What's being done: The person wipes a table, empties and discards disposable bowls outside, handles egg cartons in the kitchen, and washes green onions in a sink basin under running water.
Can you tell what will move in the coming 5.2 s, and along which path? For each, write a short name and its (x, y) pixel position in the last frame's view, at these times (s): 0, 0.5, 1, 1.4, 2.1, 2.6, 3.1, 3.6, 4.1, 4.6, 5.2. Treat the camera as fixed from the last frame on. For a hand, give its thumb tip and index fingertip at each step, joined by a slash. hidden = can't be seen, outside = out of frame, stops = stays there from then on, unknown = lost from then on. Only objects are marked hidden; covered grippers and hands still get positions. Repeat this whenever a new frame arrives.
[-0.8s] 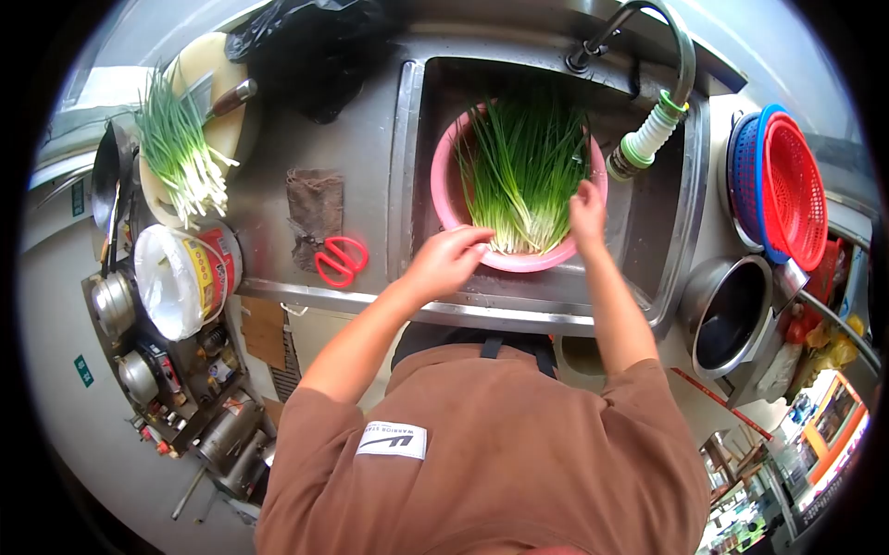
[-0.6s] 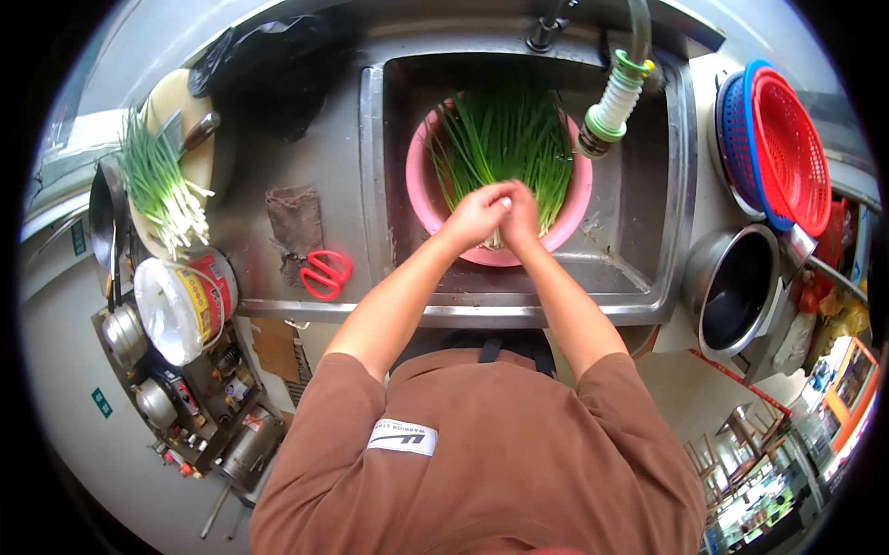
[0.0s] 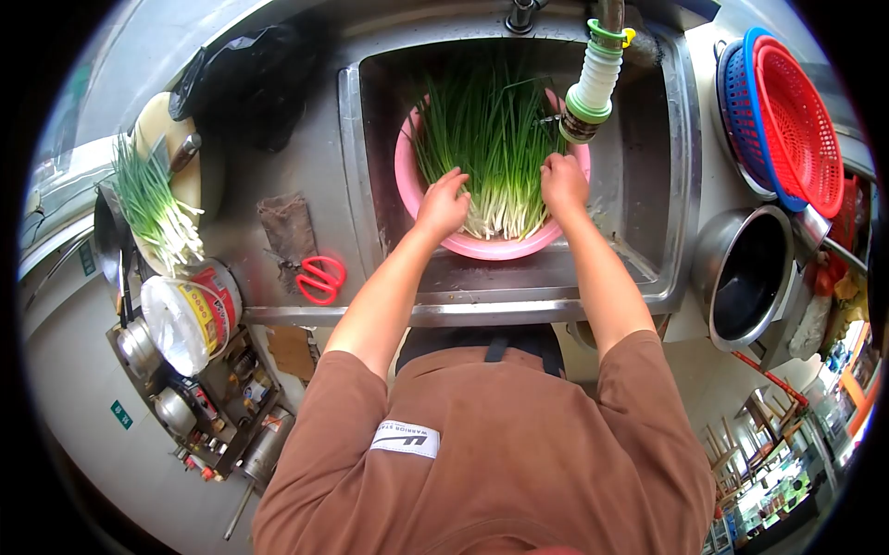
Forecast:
bunch of green onions: (511, 160) (520, 155) (502, 146) (507, 151) (514, 153) (521, 153) (526, 149) (522, 150) (515, 144) stops
left hand: (466, 196)/(464, 176) (509, 208)/(511, 194) (483, 190)/(463, 169) (491, 193)/(474, 186) (494, 199)/(479, 186) (501, 200)/(497, 187) (508, 194)/(503, 188) (511, 200)/(505, 194) stops
right hand: (546, 167)/(552, 161) (602, 174)/(608, 167) (505, 186)/(532, 160) (514, 185)/(522, 177) (518, 193)/(522, 184) (521, 191)/(530, 183) (523, 191)/(526, 179) (526, 185)/(534, 179) (517, 172)/(519, 162) (516, 150)/(519, 145) (522, 147)/(522, 135)

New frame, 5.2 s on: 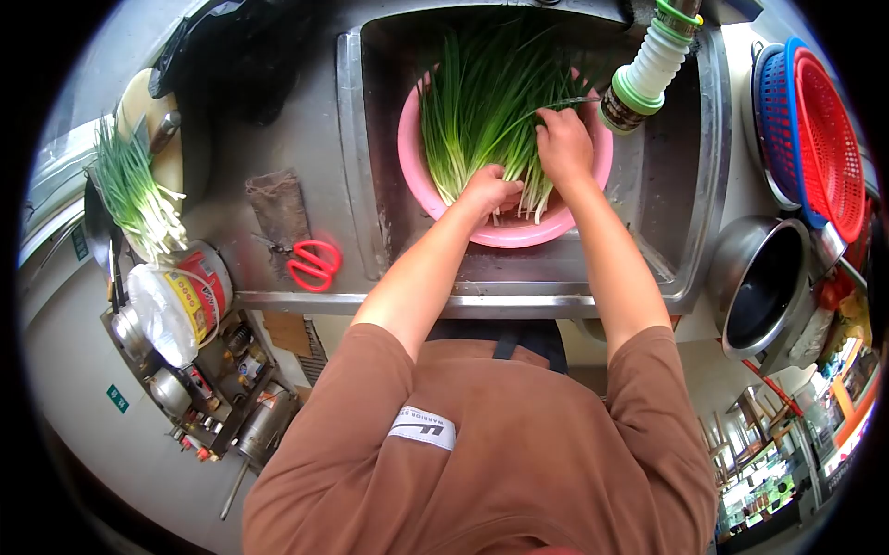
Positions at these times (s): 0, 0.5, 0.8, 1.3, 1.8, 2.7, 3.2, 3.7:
bunch of green onions: (528, 128) (521, 132) (535, 134) (537, 136) (535, 130) (539, 129) (543, 137) (545, 134)
left hand: (523, 184)/(517, 180) (521, 183)/(517, 179) (523, 185)/(519, 179) (525, 185)/(521, 181) (522, 182)/(520, 180) (540, 184)/(530, 172) (530, 185)/(526, 177) (536, 182)/(534, 178)
right hand: (542, 127)/(543, 115) (536, 123)/(541, 121) (568, 142)/(572, 142) (654, 125)/(652, 122) (541, 167)/(544, 156) (541, 162)/(548, 153) (633, 130)/(635, 125) (582, 173)/(594, 147)

